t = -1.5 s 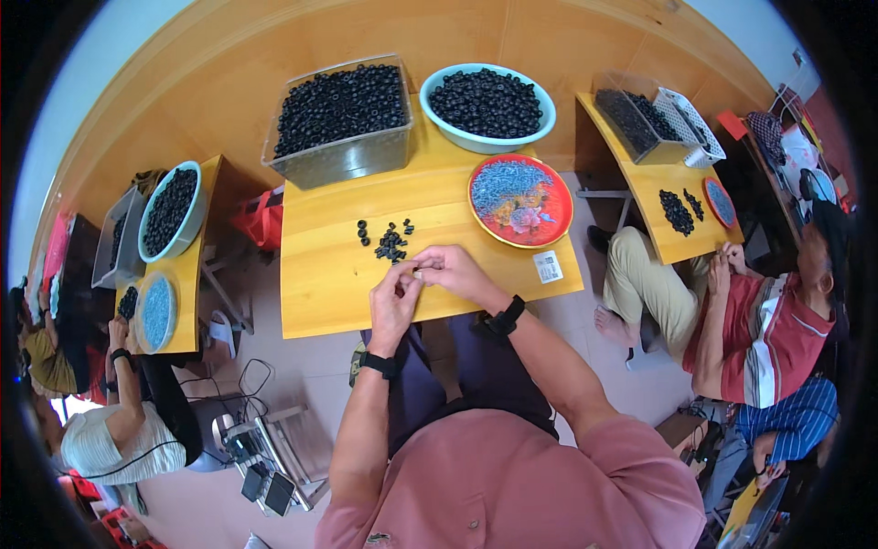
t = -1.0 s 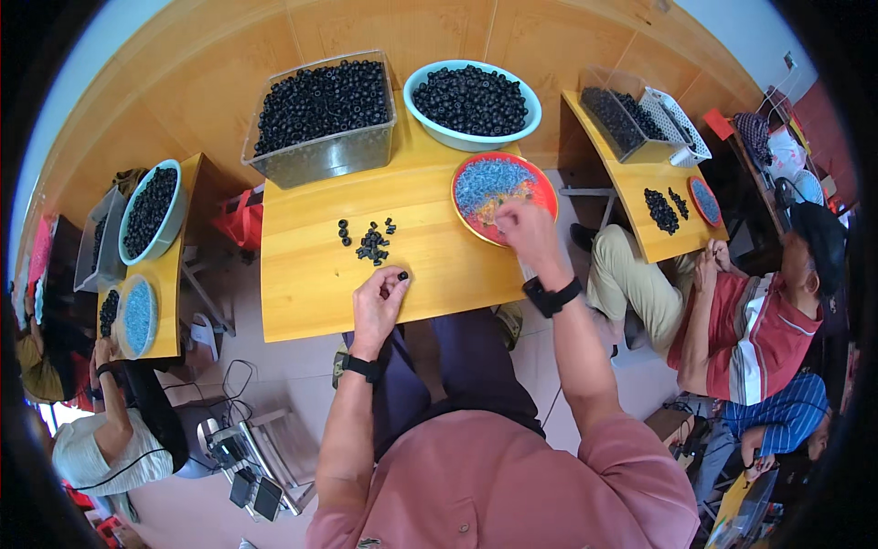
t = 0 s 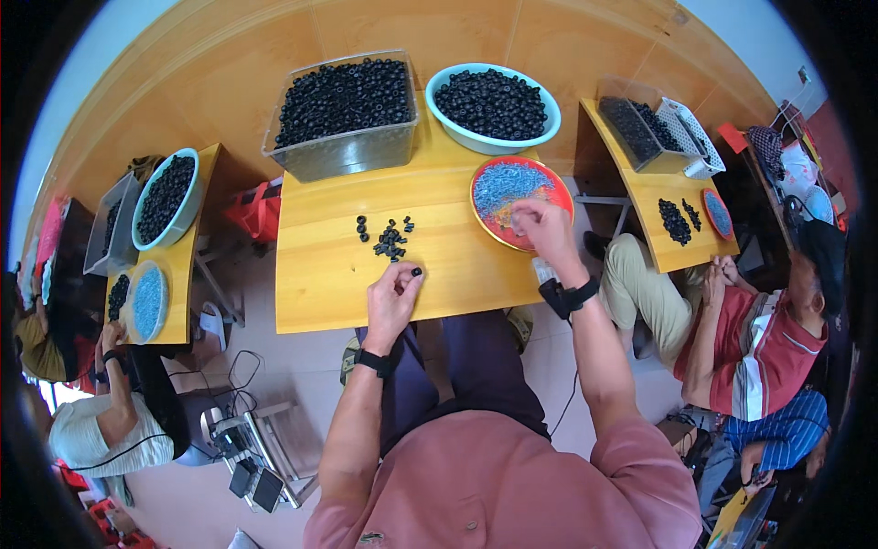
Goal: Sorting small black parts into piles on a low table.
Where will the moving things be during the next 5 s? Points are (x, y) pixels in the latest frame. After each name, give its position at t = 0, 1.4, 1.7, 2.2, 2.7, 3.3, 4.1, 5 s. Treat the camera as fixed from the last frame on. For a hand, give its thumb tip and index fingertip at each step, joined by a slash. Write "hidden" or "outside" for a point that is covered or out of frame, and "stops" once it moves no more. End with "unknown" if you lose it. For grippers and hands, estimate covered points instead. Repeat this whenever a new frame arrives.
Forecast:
right hand: (519, 217)/(515, 210) (429, 265)/(430, 257) (431, 265)/(432, 258) (425, 271)/(421, 266) (427, 264)/(428, 262) (419, 237)/(418, 234) (427, 262)/(422, 258) (422, 259)/(415, 257)

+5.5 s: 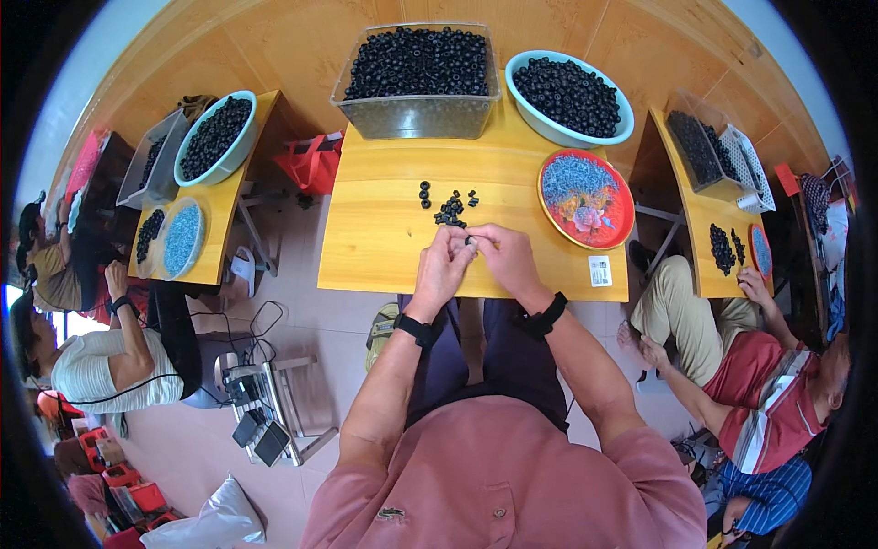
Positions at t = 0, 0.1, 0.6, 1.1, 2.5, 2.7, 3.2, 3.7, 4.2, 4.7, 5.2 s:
round black plastic cap: (424, 185) (424, 185) (424, 185) (424, 185) (432, 181) (450, 191) (472, 244) (478, 247) (477, 248) (475, 249) (469, 245)
left hand: (469, 244)/(462, 235) (474, 246)/(464, 231) (473, 255)/(467, 242) (466, 258)/(460, 246) (480, 252)/(475, 247) (465, 245)/(458, 229) (467, 250)/(467, 238) (474, 253)/(471, 241) (473, 254)/(469, 244) (471, 255)/(467, 246) (467, 251)/(461, 243)
right hand: (476, 239)/(470, 227) (477, 236)/(473, 222) (468, 248)/(475, 243) (465, 250)/(472, 249) (444, 182)/(440, 182) (457, 197)/(455, 184) (474, 246)/(468, 232) (486, 244)/(481, 234) (582, 211)/(578, 208) (597, 214)/(593, 211) (579, 212)/(578, 205)

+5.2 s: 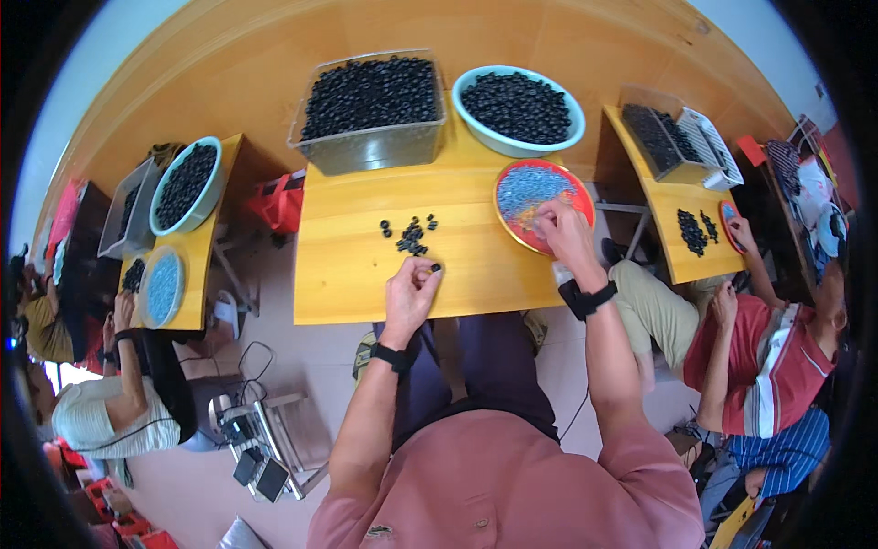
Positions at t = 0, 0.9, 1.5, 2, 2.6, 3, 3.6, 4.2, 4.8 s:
round black plastic cap: (435, 268) (429, 265) (425, 263) (425, 267) (430, 267) (433, 264) (415, 255) (433, 261) (437, 264)
left hand: (436, 273)/(430, 267) (438, 269)/(440, 273) (428, 266)/(422, 257) (428, 273)/(422, 266) (433, 270)/(427, 261) (434, 269)/(428, 261) (420, 258)/(412, 252) (433, 265)/(430, 257) (439, 268)/(435, 260)
right hand: (541, 221)/(540, 214) (443, 277)/(445, 267) (442, 258)/(445, 253) (441, 264)/(442, 261) (439, 264)/(438, 258) (439, 266)/(440, 259) (430, 253)/(439, 241) (444, 265)/(442, 254) (454, 266)/(447, 258)

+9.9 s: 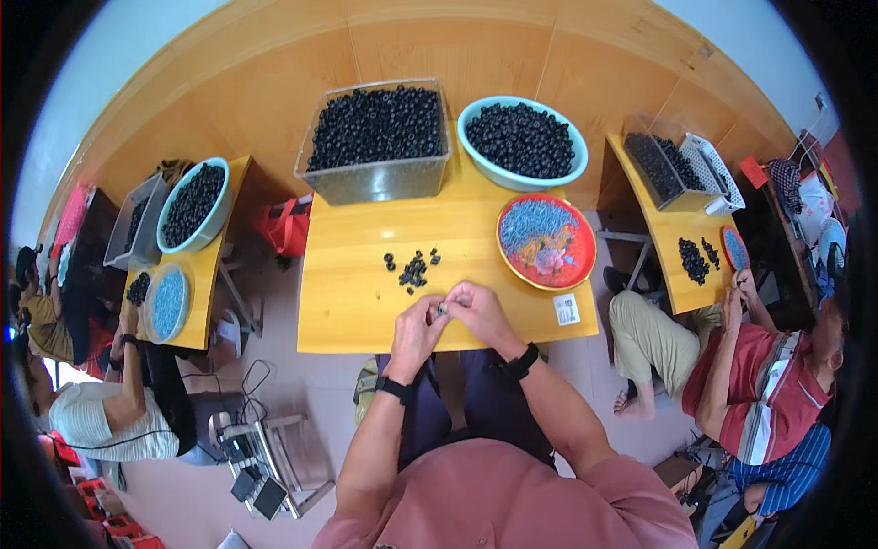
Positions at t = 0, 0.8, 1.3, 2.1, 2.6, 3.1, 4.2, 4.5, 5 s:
round black plastic cap: (388, 257) (388, 257) (388, 257) (388, 257) (388, 257) (392, 250) (441, 304) stops
right hand: (446, 304)/(448, 304) (446, 305)/(448, 304) (442, 308)/(447, 307) (529, 187)/(527, 176) (430, 252)/(426, 250) (409, 253)/(399, 251) (451, 303)/(450, 298) (453, 308)/(452, 304) (550, 260)/(545, 258)

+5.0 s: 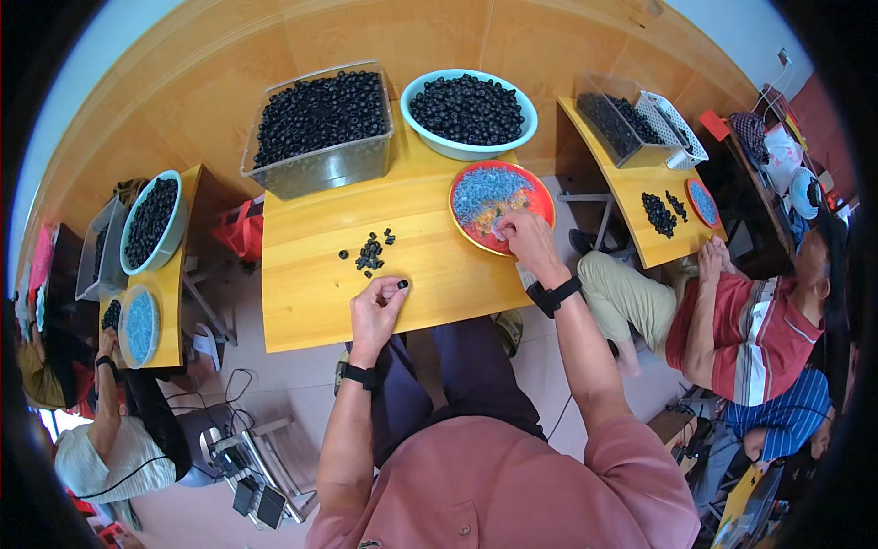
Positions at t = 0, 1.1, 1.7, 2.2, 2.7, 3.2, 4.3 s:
right hand: (508, 228)/(503, 226) (474, 232)/(474, 227) (401, 290)/(403, 278) (410, 277)/(411, 270) (412, 277)/(413, 273) (409, 279)/(407, 274) (396, 249)/(393, 251)

